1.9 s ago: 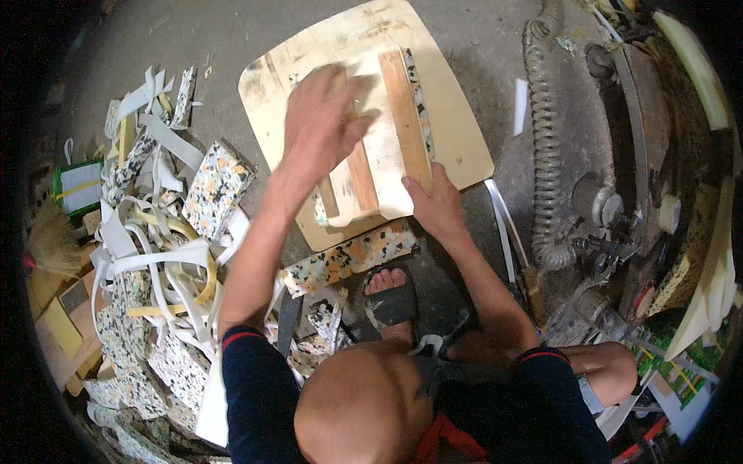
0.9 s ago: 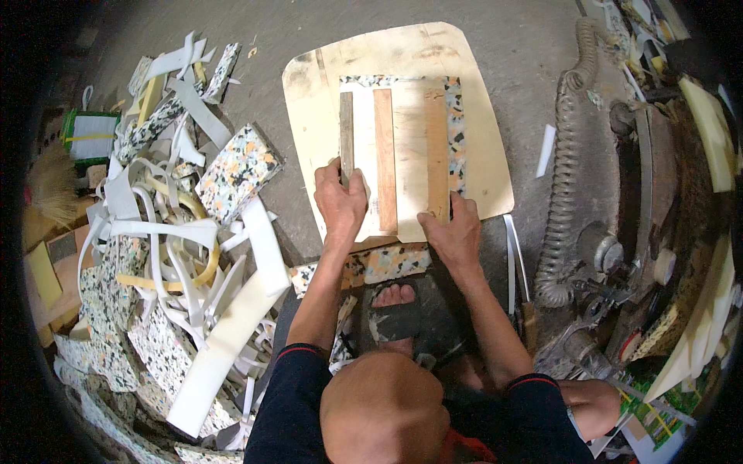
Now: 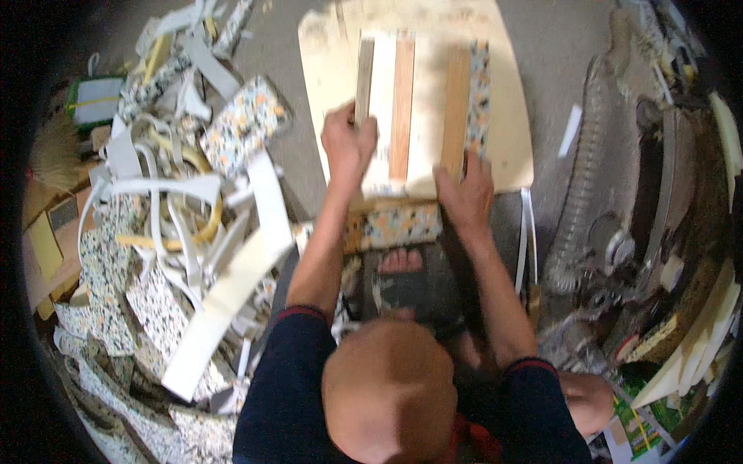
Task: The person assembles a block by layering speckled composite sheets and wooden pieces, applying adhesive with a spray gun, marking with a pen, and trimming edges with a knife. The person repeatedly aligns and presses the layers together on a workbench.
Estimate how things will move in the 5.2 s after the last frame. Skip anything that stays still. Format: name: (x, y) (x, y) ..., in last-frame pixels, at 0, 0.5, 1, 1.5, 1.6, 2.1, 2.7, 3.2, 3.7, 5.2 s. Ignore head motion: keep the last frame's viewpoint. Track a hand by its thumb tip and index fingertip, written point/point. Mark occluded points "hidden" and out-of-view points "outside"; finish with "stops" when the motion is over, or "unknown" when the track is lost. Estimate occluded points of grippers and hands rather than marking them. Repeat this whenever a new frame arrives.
wooden panel with three slats: (412, 114) (410, 130) (412, 120) (411, 112) (412, 110) (411, 112) (400, 111) (392, 114) (411, 110) (411, 110)
blue and silver marker pen: hidden hidden hidden hidden hidden hidden (522, 340) hidden hidden (480, 145)
left hand: (371, 120)/(353, 105) (374, 114)/(358, 109) (363, 109)/(352, 112) (367, 114)/(338, 103) (369, 113)/(344, 106) (366, 113)/(352, 110) (355, 96)/(336, 104) (336, 118)/(332, 109) (340, 134)/(334, 129) (441, 169)/(428, 189)
right hand: (441, 169)/(466, 151) (439, 164)/(464, 147) (434, 156)/(459, 136) (449, 162)/(467, 147) (456, 168)/(472, 154) (450, 171)/(460, 155) (556, 316)/(564, 316) (513, 346)/(515, 345) (546, 343)/(554, 331) (494, 128)/(483, 143)

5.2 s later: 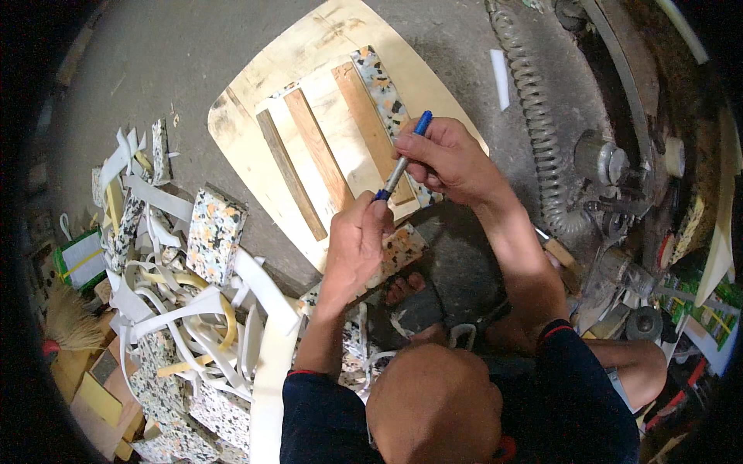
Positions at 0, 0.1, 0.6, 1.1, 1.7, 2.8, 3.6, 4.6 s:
wooden panel with three slats: (331, 151) (331, 151) (331, 151) (331, 151) (331, 151) (331, 151) (337, 151) (223, 230)
speckled foam sheet: (383, 99) (383, 99) (383, 99) (383, 99) (383, 99) (383, 99) (383, 99) (349, 151)
blue and silver marker pen: (405, 157) (436, 108) (369, 81) (385, 99) (442, 190) (411, 135) (448, 283) (448, 283)
blue pen cap: (381, 197) (366, 208) (348, 157) (343, 156) (340, 151) (358, 155) (443, 273) (443, 273)
long knife with wooden handle: (553, 246) (553, 246) (553, 246) (553, 246) (553, 246) hidden (513, 214) (553, 257)
left hand: (379, 202)/(381, 222) (358, 207)/(370, 228) (377, 187)/(337, 154) (387, 185)/(333, 137) (383, 185)/(326, 132) (361, 168)/(356, 156) (345, 174)/(283, 162) (296, 159)/(287, 169)
right hand: (403, 136)/(403, 155) (434, 95)/(427, 107) (369, 89)/(366, 67) (381, 108)/(376, 90) (437, 200)/(436, 190) (420, 123)/(408, 125) (504, 261)/(516, 243) (559, 255)/(563, 228)

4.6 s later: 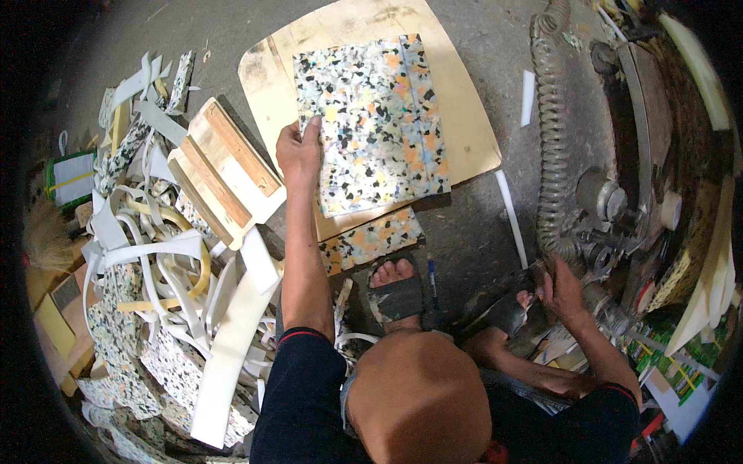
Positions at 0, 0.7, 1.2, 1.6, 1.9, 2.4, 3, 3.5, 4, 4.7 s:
speckled foam sheet: (371, 125) (347, 128) stops
long knife with wooden handle: (541, 274) (378, 92) (371, 88) (373, 92) (374, 92) (375, 97) (379, 91) (390, 106) (405, 126) (402, 128)
left hand: (318, 120)/(304, 129) (331, 68)/(317, 51) (343, 59)/(331, 40) (342, 59)/(331, 40) (342, 60)/(330, 39) stops
right hand: (545, 275)/(553, 251) (425, 168)/(421, 122) (425, 159)/(411, 115) (421, 158)/(409, 114) (417, 154)/(404, 111) (417, 154)/(403, 113) (415, 150)/(398, 107) (421, 165)/(407, 123) (437, 187)/(423, 147) (435, 184)/(423, 145)

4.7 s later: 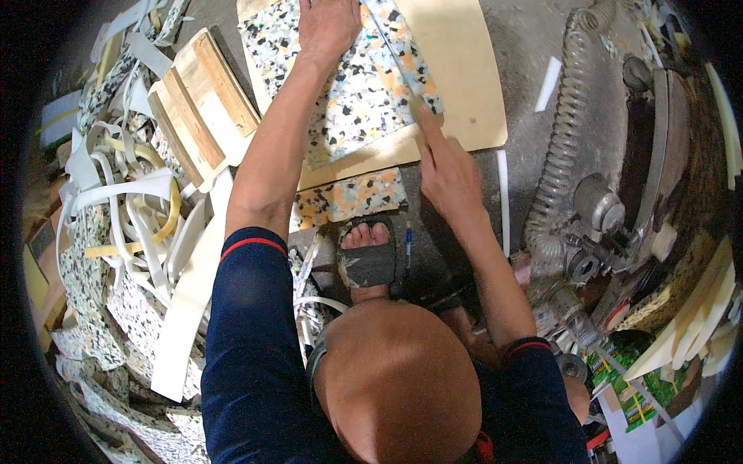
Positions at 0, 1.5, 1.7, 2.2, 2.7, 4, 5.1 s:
speckled foam sheet: (346, 79) (346, 79) (346, 79) (346, 79) (314, 142) (378, 113) (372, 117)
long knife with wooden handle: (406, 81) (382, 32) (401, 78) (491, 268) (492, 191) (437, 102) (432, 85)
narrow speckled foam strip: hidden hidden (395, 39) (395, 39) outside (453, 80) (453, 80)
left hand: outside (341, 3)/outside (340, 1)/outside (382, 30)/(403, 3) outside (350, 37)/(319, 29) (352, 35)/(319, 30)
right hand: (430, 150)/(426, 106) (409, 98)/(397, 52) (432, 159)/(422, 114) (488, 286)/(501, 257) (482, 239)/(499, 216) (455, 174)/(461, 144) (447, 146)/(454, 122)

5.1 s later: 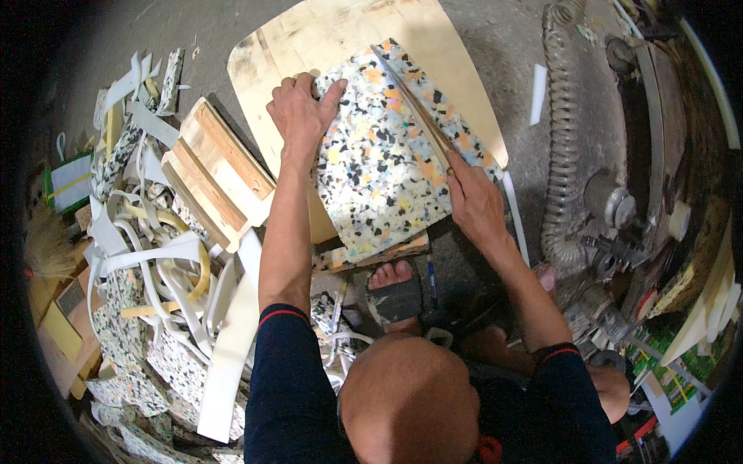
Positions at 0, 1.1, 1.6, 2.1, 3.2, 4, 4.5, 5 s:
wooden panel with three slats: (217, 174) (217, 174) (217, 174) (217, 174) (213, 165) (173, 45) (219, 11) (215, 19)
speckled foam sheet: (377, 162) (368, 169) (337, 181) (357, 161) (389, 117) stops
long knife with wooden handle: (427, 122) (508, 181) (516, 143) stops
narrow speckled foam strip: (445, 110) (445, 110) (370, 91) (142, 234) stops
metal spray gun with coiled hose: (611, 220) (611, 220) (611, 220) (611, 220) (616, 211) (551, 167) (278, 223) (325, 258)
left hand: (342, 86)/(311, 85) (304, 97)/(282, 96) (331, 216)/(310, 185) (297, 281)/(262, 249) (219, 216)/(207, 189) (124, 180)/(152, 152) (159, 123)/(198, 112) (160, 130)/(200, 140)
right hand: (451, 179)/(454, 154) (513, 201)/(520, 176) (411, 171)/(422, 126) (409, 188)/(422, 162) (602, 226)/(609, 235) (579, 183)/(570, 138) (309, 336)/(342, 121) (392, 316)/(395, 149)

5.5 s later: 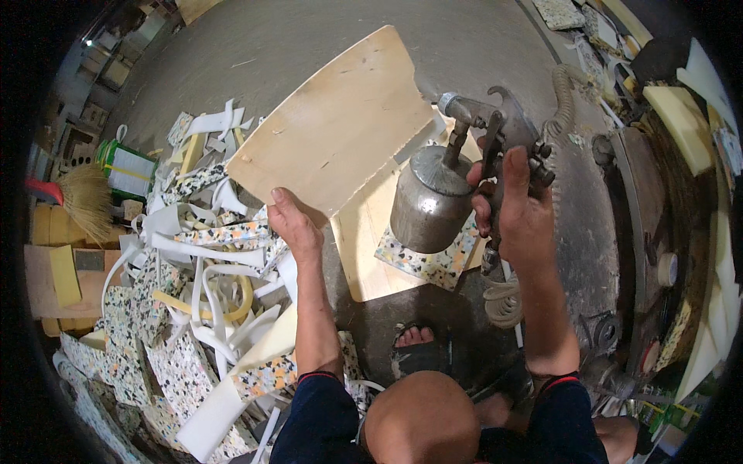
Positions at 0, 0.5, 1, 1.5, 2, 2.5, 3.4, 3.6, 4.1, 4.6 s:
wooden panel with three slats: (331, 122) (315, 125) (320, 122) (334, 119) (349, 134) (360, 148) (352, 178) (326, 160) (292, 158) (288, 166)
metal spray gun with coiled hose: (459, 174) (463, 197) (489, 195) (486, 218) (455, 222) (462, 213) (500, 234) (491, 227) (487, 227) (475, 210)
left hand: (272, 189)/(293, 199) (252, 197)/(273, 196) (248, 197)/(262, 176) (267, 185)/(286, 159) (295, 187)/(320, 178) (314, 195)/(337, 209) (320, 186)/(341, 179) (293, 176)/(314, 166) (276, 162)/(295, 151) (265, 160)/(282, 148)
right hand: (509, 148)/(476, 153) (532, 148)/(484, 159) (505, 180)/(490, 199) (494, 223)/(488, 218) (479, 224)/(467, 215) (479, 214)/(471, 219) (509, 242)/(503, 237) (501, 225)/(496, 221) (500, 217)/(494, 228) (483, 192)/(483, 208)

